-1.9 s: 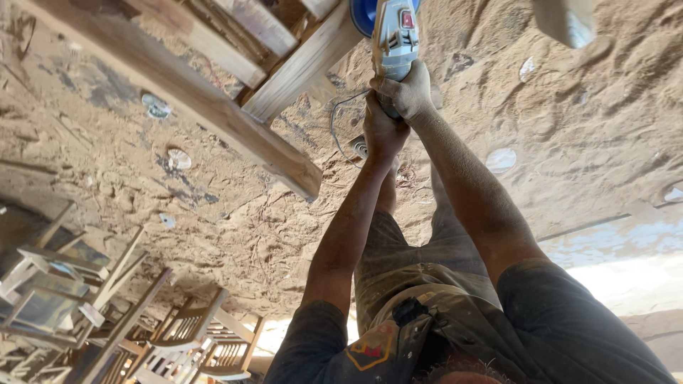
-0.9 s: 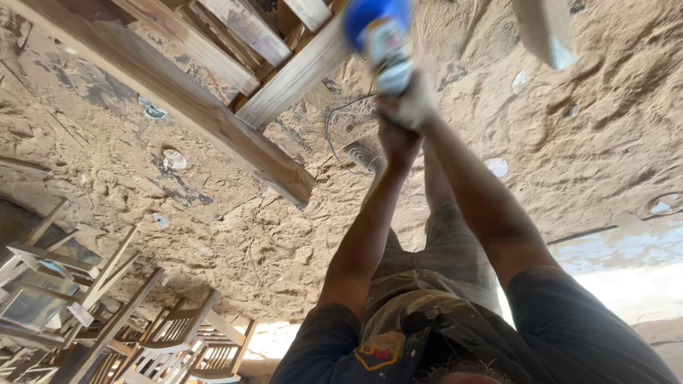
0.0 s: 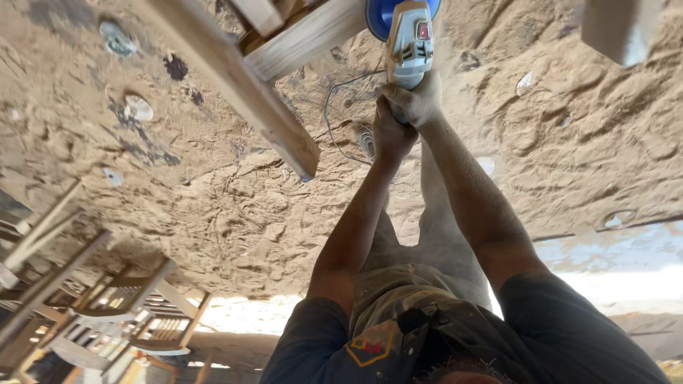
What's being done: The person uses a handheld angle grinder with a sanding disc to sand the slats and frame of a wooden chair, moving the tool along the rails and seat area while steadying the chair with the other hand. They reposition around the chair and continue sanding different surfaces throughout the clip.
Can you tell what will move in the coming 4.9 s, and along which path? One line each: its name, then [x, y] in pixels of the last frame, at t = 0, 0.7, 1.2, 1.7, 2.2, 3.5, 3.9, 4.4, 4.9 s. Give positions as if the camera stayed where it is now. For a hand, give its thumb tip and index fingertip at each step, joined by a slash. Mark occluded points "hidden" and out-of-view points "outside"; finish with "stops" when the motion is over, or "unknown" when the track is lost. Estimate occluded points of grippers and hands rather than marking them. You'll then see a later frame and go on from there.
angle grinder with blue sanding disc: [410, 53] [292, 108] [286, 124] [326, 96] [421, 49] outside hidden outside hidden
black power cord: [326, 111] [326, 111] [326, 111] [326, 111] [326, 111] [229, 272] [155, 172] [118, 194] [96, 185]
left hand: [421, 109]/[384, 80] [322, 142]/[288, 126] [328, 152]/[293, 140] [343, 139]/[315, 120] [412, 104]/[381, 70] [211, 305]/[207, 292] [165, 281]/[168, 265] [111, 260]/[119, 248] [96, 248]/[103, 237]
right hand: [386, 89]/[391, 74] [275, 135]/[282, 113] [283, 151]/[288, 127] [301, 121]/[305, 103] [391, 76]/[404, 52] [4, 45]/outside unknown

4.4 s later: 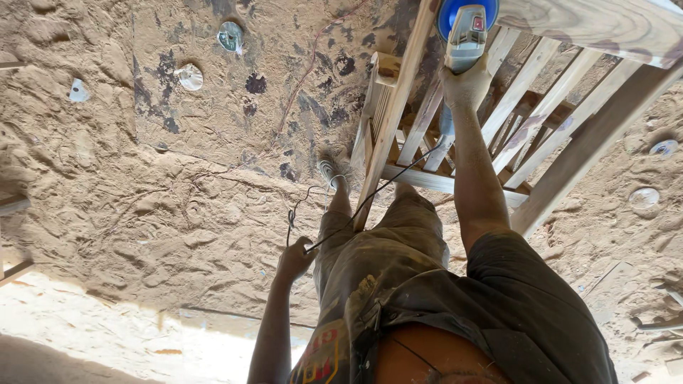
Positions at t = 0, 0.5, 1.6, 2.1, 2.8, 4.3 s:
angle grinder with blue sanding disc: [465, 45] [482, 14] [495, 23] [491, 58] [481, 50] [532, 31]
black power cord: [350, 221] [350, 212] [377, 214] [383, 223] [392, 222] [384, 210]
left hand: [318, 249]/[312, 242] [323, 240]/[314, 232] [353, 236]/[345, 228] [362, 238]/[353, 230] [372, 237]/[363, 227] [372, 232]/[362, 224]
right hand: [442, 64]/[470, 48] [458, 22]/[489, 4] [469, 32]/[502, 14] [467, 81]/[498, 61] [466, 75]/[494, 52] [504, 37]/[536, 24]

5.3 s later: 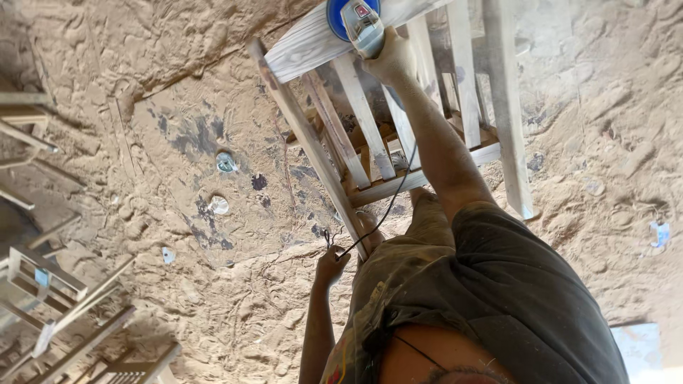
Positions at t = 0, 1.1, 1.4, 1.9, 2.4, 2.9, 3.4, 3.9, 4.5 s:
angle grinder with blue sanding disc: [366, 32] [468, 21] [463, 20] [427, 48] [458, 22] [436, 46] [363, 83] [313, 114] [335, 89]
black power cord: [378, 224] [385, 219] [384, 212] [381, 227] [376, 216] [377, 229] [361, 244] [358, 251] [358, 241]
left hand: [353, 251]/[345, 246] [363, 248]/[354, 242] [362, 242]/[354, 240] [355, 250]/[346, 246] [355, 248]/[347, 244] [352, 258]/[345, 252] [338, 274]/[332, 268] [333, 278]/[328, 272] [335, 272]/[329, 267]
right hand: [356, 52]/[376, 22] [445, 30]/[467, 21] [451, 7]/[463, 6] [409, 65]/[427, 54] [439, 23]/[458, 10] [418, 60]/[433, 46] [350, 96]/[364, 84] [312, 133]/[319, 114] [329, 113]/[341, 83]

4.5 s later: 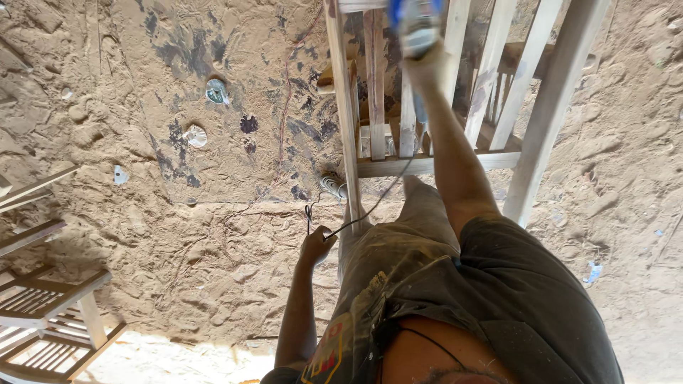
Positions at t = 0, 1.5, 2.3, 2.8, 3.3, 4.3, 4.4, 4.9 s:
angle grinder with blue sanding disc: [418, 32] [546, 4] [528, 3] [407, 12] [580, 9] [413, 141] [399, 151] [391, 166]
black power cord: [371, 209] [400, 200] [400, 201] [396, 204] [412, 197] [426, 265] [435, 259] [464, 245]
left hand: [340, 234]/[333, 228] [370, 231]/[362, 226] [370, 230]/[360, 225] [364, 238]/[354, 232] [370, 231]/[363, 224] [416, 299]/[406, 293] [428, 296]/[418, 291] [471, 293]/[463, 290]
right hand: [401, 58]/[426, 27] [519, 9]/outside [498, 16]/[516, 4] [381, 13]/outside outside [422, 154]/[414, 132] [409, 160]/[400, 140] [400, 173]/[388, 152]

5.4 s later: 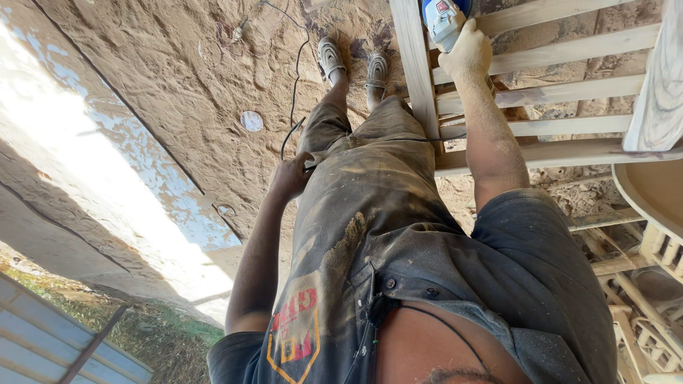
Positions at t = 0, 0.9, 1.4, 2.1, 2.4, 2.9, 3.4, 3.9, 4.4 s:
angle grinder with blue sanding disc: [444, 26] [442, 15] [481, 22] [472, 11] [567, 2] outside [641, 18] outside outside
black power cord: [352, 147] [357, 144] [356, 144] [367, 143] [375, 141] [400, 141] [406, 133] [410, 141] [399, 137]
left hand: [317, 169]/[311, 161] [321, 167]/[314, 160] [324, 161]/[314, 153] [328, 164]/[318, 154] [339, 161]/[332, 150] [345, 158]/[338, 145] [358, 144]/[353, 131] [363, 147]/[354, 133] [363, 152]/[354, 140]
right hand: [444, 52]/[468, 23] [437, 36]/[467, 1] [469, 44]/[502, 18] [464, 43]/[497, 9] [543, 16]/outside [567, 2]/outside outside [597, 4]/outside [549, 23]/[594, 2]

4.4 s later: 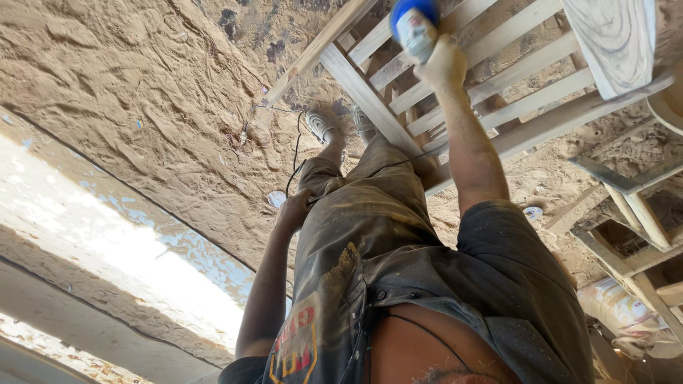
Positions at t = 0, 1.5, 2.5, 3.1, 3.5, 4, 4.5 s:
angle grinder with blue sanding disc: [417, 36] [469, 49] [419, 38] [374, 75] [413, 49] [378, 92] [374, 97]
right hand: [413, 57]/[437, 31] [454, 21]/[468, 2] [413, 62]/[434, 36] [375, 99]/[392, 73] [403, 74]/[424, 52] [380, 113]/[394, 93] [379, 116]/[392, 93]

